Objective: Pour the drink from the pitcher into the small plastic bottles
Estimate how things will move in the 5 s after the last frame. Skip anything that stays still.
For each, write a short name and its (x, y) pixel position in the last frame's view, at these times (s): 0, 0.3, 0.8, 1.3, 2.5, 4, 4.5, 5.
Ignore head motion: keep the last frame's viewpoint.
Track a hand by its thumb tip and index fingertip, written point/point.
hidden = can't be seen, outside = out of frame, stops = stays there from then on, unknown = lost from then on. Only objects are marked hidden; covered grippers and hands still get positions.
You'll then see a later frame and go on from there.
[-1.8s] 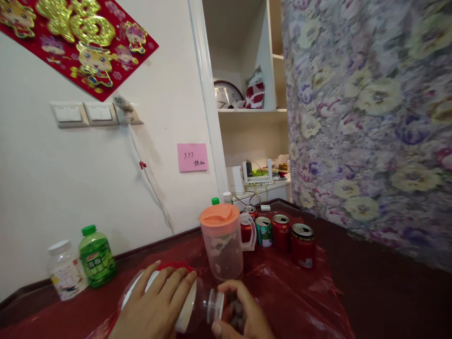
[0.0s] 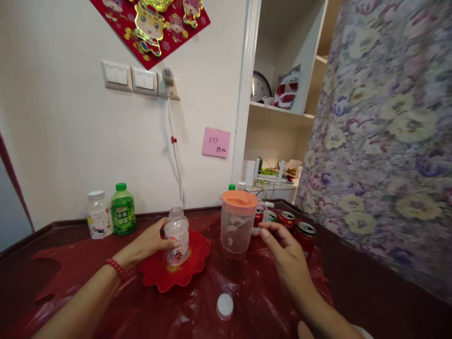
clear pitcher with orange lid: (237, 224) (237, 224) (237, 224) (236, 228) (220, 223) (217, 211) stops
left hand: (178, 243)/(177, 223) (176, 243)/(175, 226) (176, 247)/(175, 229) (175, 250)/(175, 230) (177, 256)/(174, 234) stops
right hand: (262, 229)/(259, 226) (272, 197)/(272, 196) (261, 212)/(257, 214) (262, 214)/(260, 225) (225, 183)/(236, 198) (207, 175)/(224, 186) (202, 174)/(223, 184) (202, 173)/(220, 183)

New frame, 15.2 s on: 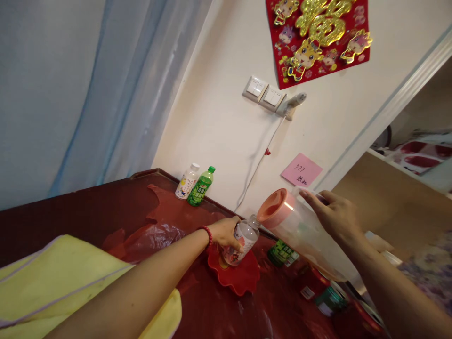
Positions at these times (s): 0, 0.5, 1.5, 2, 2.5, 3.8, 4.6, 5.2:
clear pitcher with orange lid: (305, 234) (305, 234) (305, 234) (305, 234) (305, 234) (294, 255) (294, 262) (299, 266)
left hand: (241, 256)/(241, 230) (242, 256)/(241, 230) (242, 256)/(241, 230) (242, 256)/(241, 230) (242, 256)/(241, 231) (242, 246)/(243, 227) (246, 242)/(245, 223) (249, 244)/(246, 223)
right hand: (301, 191)/(321, 211) (301, 192)/(323, 212) (301, 191)/(321, 211) (302, 192)/(321, 211) (302, 191)/(321, 211) (334, 232)/(330, 252) (348, 268)/(331, 274) outside

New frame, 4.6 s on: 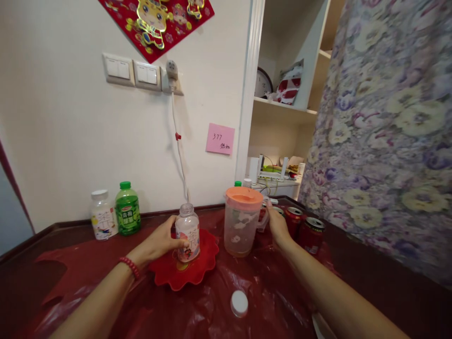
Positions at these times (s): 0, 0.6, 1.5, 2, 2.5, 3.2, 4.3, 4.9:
white bottle cap: (239, 302) (240, 302) (234, 296) (196, 214) (191, 208) stops
right hand: (267, 202)/(264, 213) (245, 306)/(239, 300) (236, 308)/(231, 294) (194, 220)/(191, 212) (186, 212)/(186, 206) (182, 211)/(188, 208) (182, 209)/(186, 208) (183, 211)/(182, 207)

